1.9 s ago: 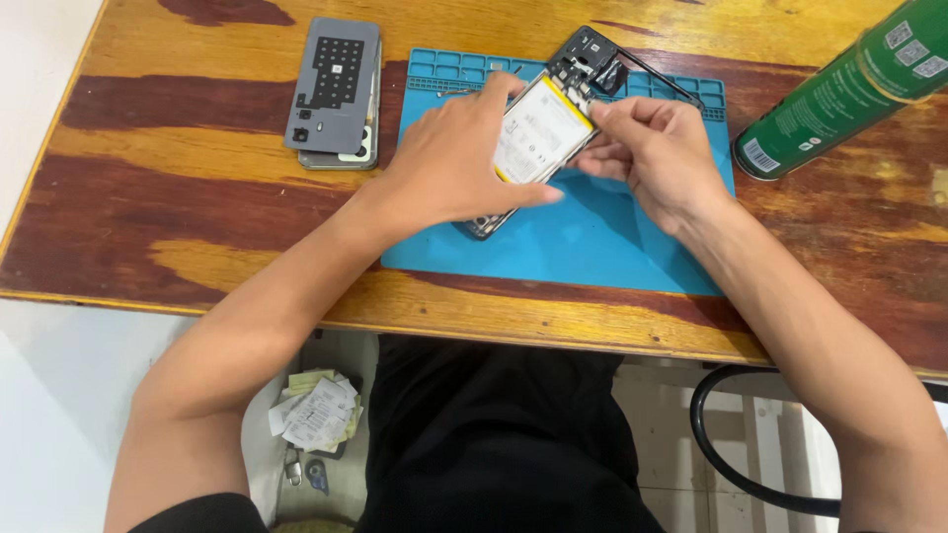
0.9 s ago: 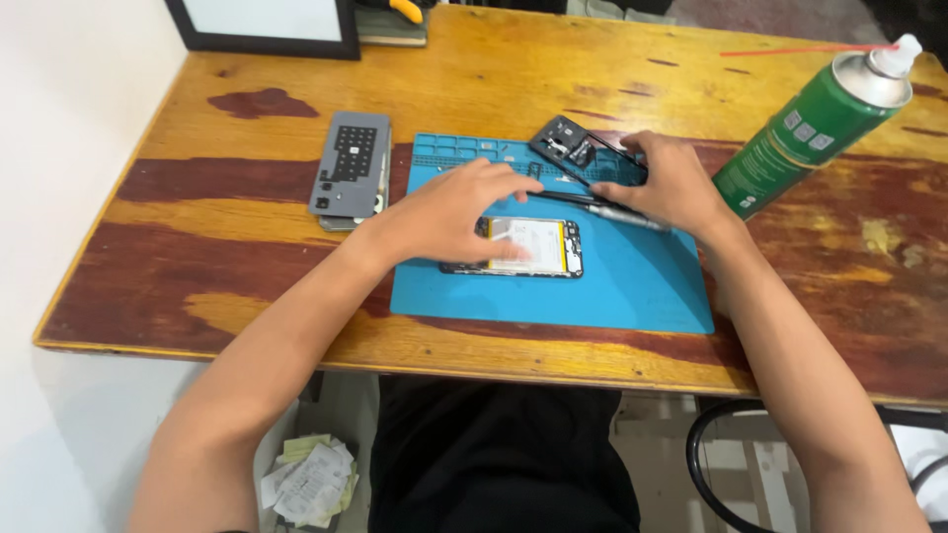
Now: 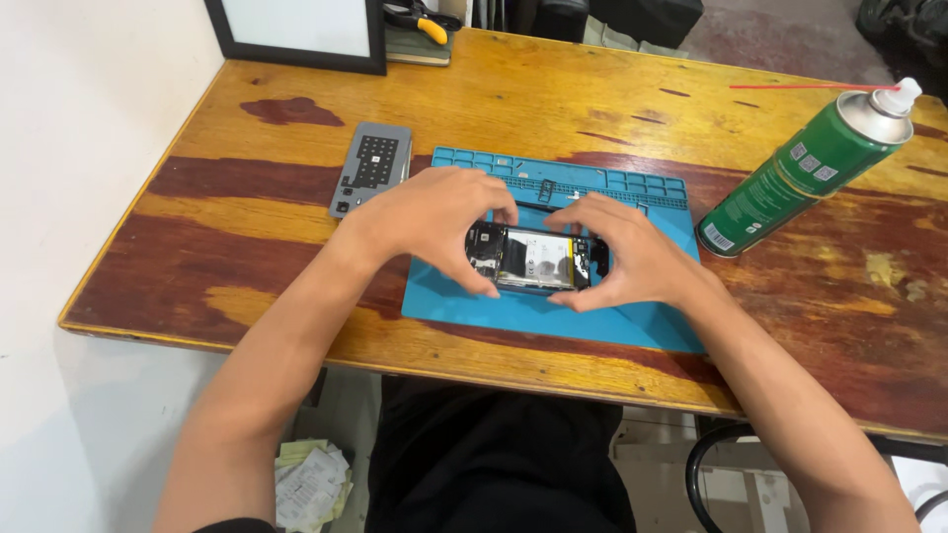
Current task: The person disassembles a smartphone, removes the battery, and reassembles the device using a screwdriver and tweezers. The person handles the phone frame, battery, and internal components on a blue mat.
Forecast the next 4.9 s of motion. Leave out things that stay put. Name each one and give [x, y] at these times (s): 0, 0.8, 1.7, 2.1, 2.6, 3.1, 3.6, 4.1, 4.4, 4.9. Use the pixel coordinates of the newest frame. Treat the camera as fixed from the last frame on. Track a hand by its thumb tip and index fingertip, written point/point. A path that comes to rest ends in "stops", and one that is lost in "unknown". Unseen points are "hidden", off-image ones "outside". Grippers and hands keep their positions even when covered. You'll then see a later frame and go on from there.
opened smartphone body with white battery: [530, 264] [530, 264] [530, 264] [527, 239] [532, 237] [526, 245] stops
black phone midframe: [536, 255] [529, 254] [530, 248] [527, 237] [530, 235] [526, 237] [533, 232] [548, 166] [547, 99] [517, 125]
left hand: [487, 296]/[502, 224] [470, 291]/[493, 220] [470, 287]/[487, 204] [505, 206]/[495, 208] [507, 203]/[494, 203] [496, 205]/[485, 206] [479, 269]/[494, 199] [519, 206]/[506, 118] [513, 162]/[475, 79] [490, 167]/[451, 113]
right hand: [559, 302]/[551, 227] [554, 297]/[546, 226] [553, 295]/[556, 222] [550, 281]/[555, 203] [579, 208]/[581, 212] [556, 283]/[561, 207] [560, 275]/[559, 202] [647, 163]/[627, 136] [639, 173]/[640, 170] [620, 234]/[632, 216]

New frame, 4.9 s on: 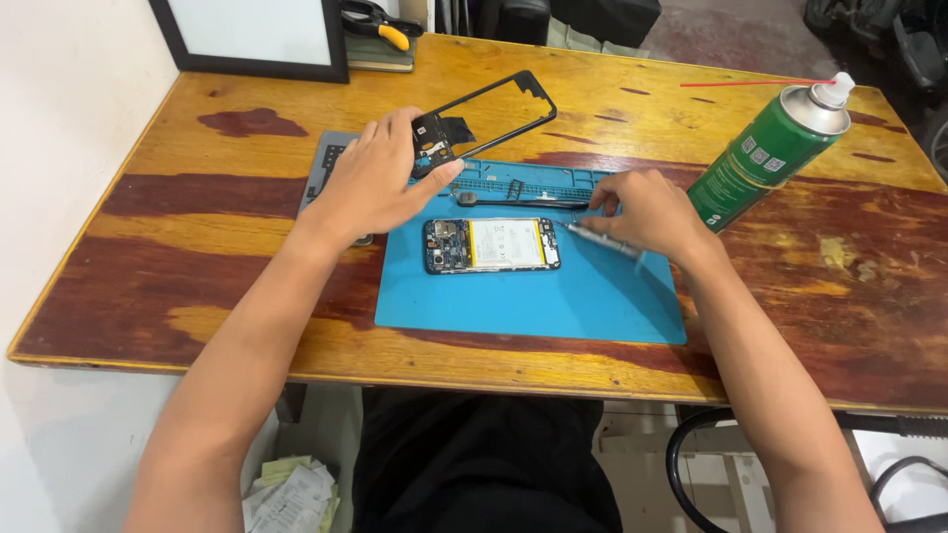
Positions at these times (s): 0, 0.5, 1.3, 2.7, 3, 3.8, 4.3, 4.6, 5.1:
black phone midframe: [480, 126] [469, 114] [470, 116] [518, 123] [525, 164] [523, 189] [527, 173] [524, 134] [529, 136]
silver precision screwdriver: [604, 240] [569, 275] stops
black-handled cleaning brush: [526, 203] [577, 170] [570, 176] [530, 148] stops
small button with orange flex cable: hidden [450, 194] [450, 194] [525, 192] [517, 189] hidden hidden [506, 172] [511, 179]
left hand: [454, 169]/[413, 117] [450, 160]/[404, 111] [452, 159]/[405, 99] [487, 186]/[447, 92] [485, 219]/[471, 126] [471, 210]/[477, 124] [482, 216]/[473, 114] [489, 200]/[463, 111] [493, 204]/[468, 123]
right hand: [589, 228]/[600, 210] [592, 177]/[597, 166] [594, 187]/[605, 173] [538, 181]/[534, 181] [527, 179]/[522, 179] [512, 218]/[514, 213] [557, 152]/[521, 173] [546, 182]/[526, 155] [526, 190]/[519, 170]

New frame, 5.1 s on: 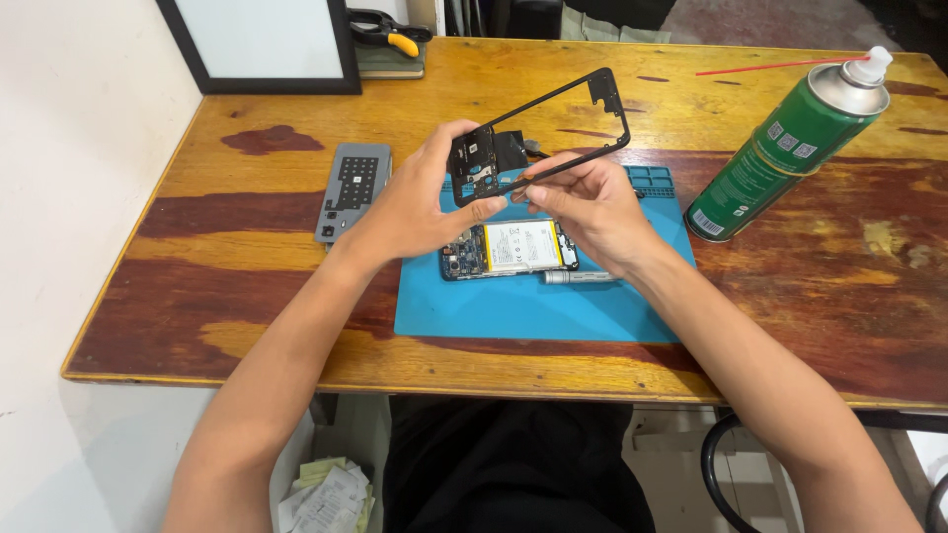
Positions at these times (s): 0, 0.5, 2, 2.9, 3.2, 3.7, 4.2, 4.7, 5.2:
black phone midframe: [538, 138] [534, 143] [536, 143] [540, 146] [537, 147] stops
left hand: [503, 209]/[475, 128] [501, 205]/[474, 128] [500, 209]/[470, 127] [503, 212]/[474, 128] [500, 205]/[470, 128] [499, 207]/[459, 143] [498, 212]/[460, 145] stops
right hand: [537, 193]/[530, 173] [538, 189]/[530, 179] [538, 190]/[540, 151] [531, 199]/[538, 153] [526, 201]/[531, 160] [521, 203]/[522, 171] stops

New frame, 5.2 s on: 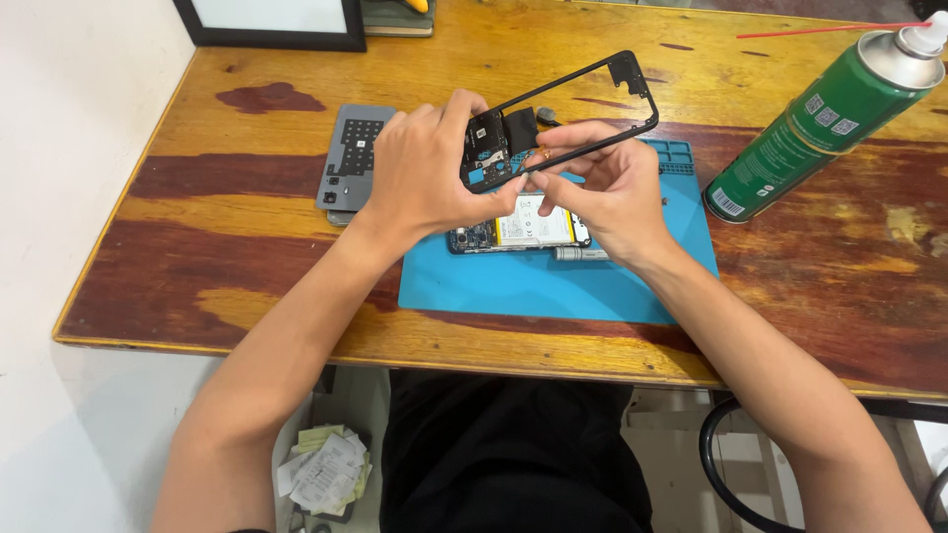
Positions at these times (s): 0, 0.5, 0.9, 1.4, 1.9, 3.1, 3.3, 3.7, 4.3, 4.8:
small button with orange flex cable: [533, 164] [536, 150] [539, 149] [539, 148] [539, 147] [538, 147] [539, 148] [536, 148] [536, 143] [543, 142]
left hand: [518, 180]/[480, 118] [520, 175]/[476, 120] [519, 174]/[477, 123] [520, 173]/[477, 121] [522, 175]/[478, 120] [520, 175]/[481, 119] [518, 175]/[482, 121] [518, 177]/[489, 126] [521, 179]/[495, 135] [528, 182]/[499, 141]
right hand: [542, 180]/[542, 141] [549, 165]/[556, 125] [551, 162]/[556, 129] [554, 162]/[559, 128] [552, 162]/[564, 128] [555, 161]/[556, 138] [552, 162]/[550, 145] [556, 157]/[550, 149] [558, 153]/[534, 163] [563, 153]/[548, 167]

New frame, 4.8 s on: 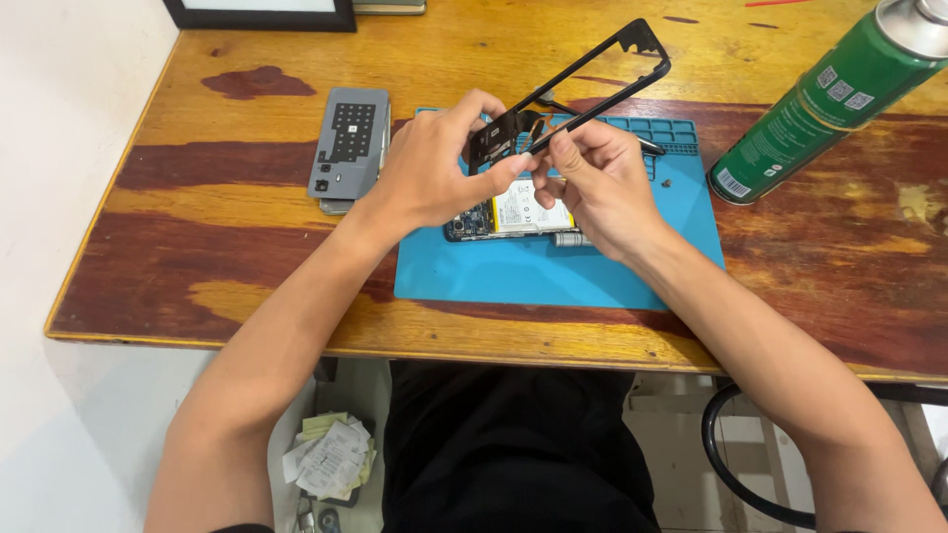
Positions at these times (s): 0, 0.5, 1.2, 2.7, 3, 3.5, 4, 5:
black phone midframe: [566, 98] [564, 98] [558, 99] [557, 98] [554, 93] [550, 106] [526, 122] [518, 209]
left hand: [526, 168]/[495, 126] [525, 165]/[495, 121] [519, 160]/[490, 121] [517, 160]/[489, 121] [515, 145]/[510, 123] [508, 157]/[507, 147] [493, 168]/[490, 163] [462, 248]/[470, 234]
right hand: [561, 137]/[546, 152] [561, 135]/[553, 144] [571, 122]/[558, 150] [570, 121]/[556, 147] [564, 130]/[549, 132] [549, 141]/[539, 141] [531, 166]/[545, 205] [513, 286]/[496, 223]

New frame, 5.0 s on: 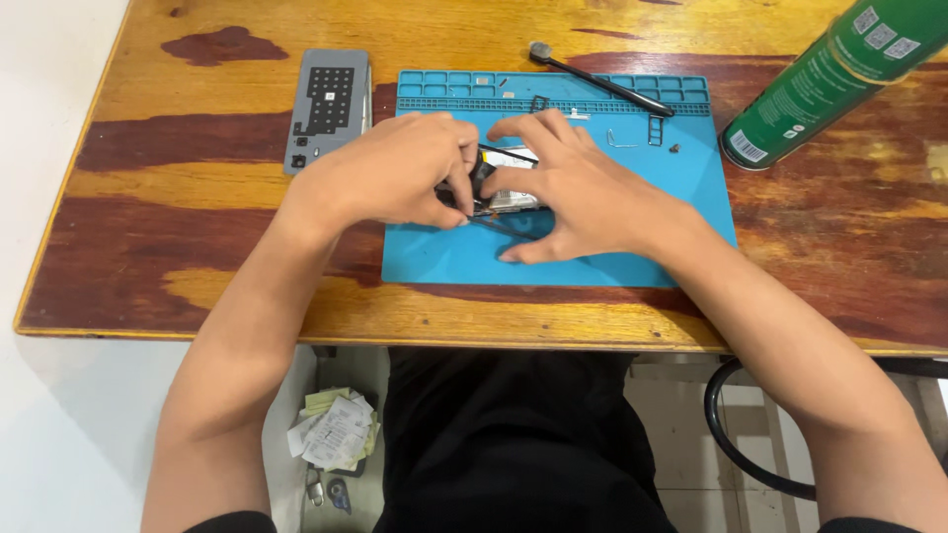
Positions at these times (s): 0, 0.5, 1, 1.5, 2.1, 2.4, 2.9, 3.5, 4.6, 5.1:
black phone midframe: [511, 181] [513, 167] [510, 164] [509, 157] [513, 158] [509, 162] [505, 154] [504, 152] [493, 185] [500, 186]
silver precision screwdriver: [584, 217] [584, 217] [584, 217] [584, 217] [584, 217] [584, 217] [584, 217] hidden [608, 255] [677, 251]
left hand: [452, 225]/[460, 209] [467, 202]/[474, 190] [474, 198]/[479, 190] [472, 193]/[484, 183] [485, 198]/[493, 188] [480, 213]/[487, 197] [470, 203]/[481, 186] [469, 196]/[476, 180] [469, 230]/[480, 217] [467, 234]/[479, 222]
right hand: [507, 265]/[487, 198] [523, 218]/[491, 188] [529, 219]/[493, 192] [520, 216]/[499, 174] [526, 236]/[503, 176] [525, 237]/[502, 174] [534, 204]/[519, 120] [517, 218]/[518, 205] [520, 241]/[485, 187] [492, 217]/[496, 211]

